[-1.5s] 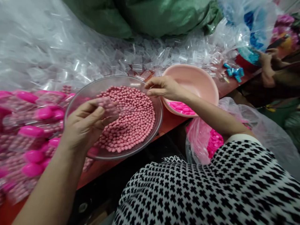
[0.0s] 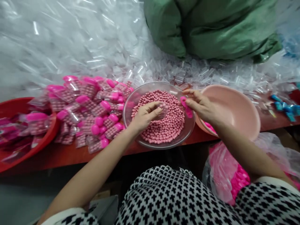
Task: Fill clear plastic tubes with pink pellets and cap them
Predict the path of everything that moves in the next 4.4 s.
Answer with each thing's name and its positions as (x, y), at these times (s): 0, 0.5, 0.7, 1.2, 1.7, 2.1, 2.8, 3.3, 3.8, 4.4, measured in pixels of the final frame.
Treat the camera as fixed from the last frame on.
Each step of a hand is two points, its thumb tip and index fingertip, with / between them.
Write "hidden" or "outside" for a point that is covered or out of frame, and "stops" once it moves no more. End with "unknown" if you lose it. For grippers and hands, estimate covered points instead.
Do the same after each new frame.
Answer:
clear plastic tube: (162, 111) (156, 107) (159, 103) (157, 108) (159, 113) (156, 111) (154, 104) (148, 104) (133, 99) (139, 104)
pink flip cap: (186, 106) (171, 96) (166, 97) (162, 105) (163, 109) (158, 107) (156, 99) (149, 98) (134, 91) (140, 98)
left hand: (166, 109)/(166, 104) (158, 107)/(162, 100) (160, 106)/(162, 98) (159, 109)/(164, 103) (160, 114)/(162, 116) (157, 111)/(160, 113) (153, 104)/(155, 96) (147, 102)/(151, 95) (135, 98)/(138, 92) (137, 101)/(142, 95)
right hand: (185, 99)/(183, 95) (169, 101)/(166, 90) (164, 101)/(161, 92) (162, 109)/(158, 104) (163, 114)/(156, 110) (158, 111)/(152, 106) (151, 91)/(150, 101) (146, 89)/(143, 99) (140, 83)/(137, 97) (135, 92)/(135, 97)

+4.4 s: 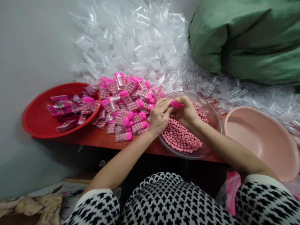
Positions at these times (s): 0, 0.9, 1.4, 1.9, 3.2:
clear plastic tube: (174, 109) (175, 110) (140, 92) (110, 84) hidden
pink flip cap: (177, 104) (178, 105) (142, 85) (112, 79) hidden
left hand: (173, 106)/(178, 102) (174, 107)/(179, 103) (139, 90)/(138, 86) (114, 84)/(113, 77) (190, 123)/(188, 116)
right hand: (175, 99)/(173, 102) (174, 100)/(173, 103) (188, 100)/(183, 103) (189, 123)/(189, 119) (191, 124)/(190, 123)

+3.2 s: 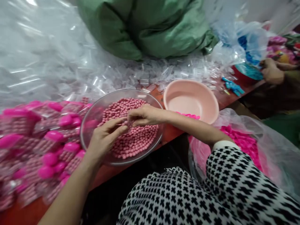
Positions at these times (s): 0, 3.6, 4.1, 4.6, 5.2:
clear plastic tube: (127, 123) hidden hidden (120, 132) (123, 131)

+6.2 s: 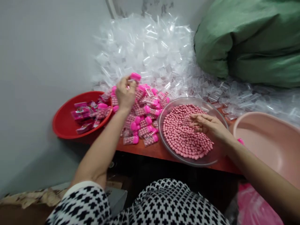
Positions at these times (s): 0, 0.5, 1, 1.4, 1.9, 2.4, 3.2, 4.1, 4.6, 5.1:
clear plastic tube: (133, 84) (135, 88) (138, 94) stops
pink flip cap: (135, 77) (138, 82) (142, 88) stops
clear plastic tube: hidden (189, 120) (191, 120) (196, 126) (194, 125) (192, 120) (188, 117) (190, 120) (195, 122) (199, 128)
pink flip cap: hidden hidden hidden hidden hidden hidden hidden (245, 136) (248, 131) (205, 128)
left hand: (136, 81)/(134, 78) (145, 85)/(142, 78) (193, 122)/(192, 120) (201, 127)/(197, 123) (198, 124)/(194, 120) (198, 121)/(192, 116) (193, 118)/(189, 114) (196, 122)/(190, 116) (200, 124)/(196, 118) (205, 127)/(200, 123)
right hand: (196, 117)/(191, 116) (193, 121)/(191, 118) (192, 120)/(196, 120) (198, 131)/(195, 121) (198, 128)/(199, 124) (209, 121)/(208, 117) (223, 99)/(224, 95) (251, 140)/(245, 136) (247, 131)/(244, 130) (201, 132)/(200, 125)

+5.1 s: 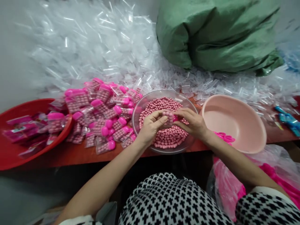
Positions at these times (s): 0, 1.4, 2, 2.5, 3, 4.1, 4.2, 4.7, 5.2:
clear plastic tube: (168, 118) (166, 121) (160, 124) (115, 111) (78, 100) stops
pink flip cap: (175, 117) (168, 116) (162, 117) (114, 103) (77, 92) stops
clear plastic tube: hidden hidden hidden hidden hidden hidden (185, 76) (170, 100) (155, 97)
left hand: (171, 116)/(170, 113) (165, 119)/(167, 114) (160, 119)/(163, 115) unknown
right hand: (172, 122)/(170, 116) (179, 113)/(175, 111) (159, 111)/(154, 121) (163, 118)/(162, 120) (188, 95)/(186, 84) (181, 88)/(182, 79) (181, 86)/(183, 74) (171, 119)/(165, 100) (170, 119)/(165, 100)

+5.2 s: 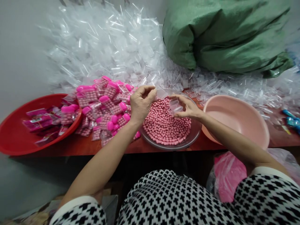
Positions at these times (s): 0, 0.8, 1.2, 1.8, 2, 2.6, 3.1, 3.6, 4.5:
clear plastic tube: (158, 94) (161, 103) (163, 94) (153, 98) (150, 105) (160, 124) (170, 123) (167, 110) (157, 109)
clear plastic tube: (177, 109) (177, 122) (177, 130) (177, 132) (178, 129) (175, 122) (187, 116) (189, 114) (172, 112)
clear plastic tube: (174, 104) (166, 130) (166, 130) (166, 130) (166, 130) (168, 128) (170, 127) hidden hidden
left hand: (158, 89)/(155, 89) (160, 93)/(162, 92) (171, 92)/(161, 87) (165, 96)/(155, 90) (161, 101)/(153, 96) (167, 127)/(167, 118) (169, 130)/(171, 124) (168, 119)/(171, 109) (162, 99)/(159, 98)
right hand: (172, 116)/(168, 98) (165, 106)/(161, 96) (165, 94)/(166, 91) (175, 127)/(182, 119) (176, 133)/(179, 124) (180, 128)/(173, 113) (184, 123)/(183, 109) (184, 120)/(189, 109) (173, 114)/(174, 110)

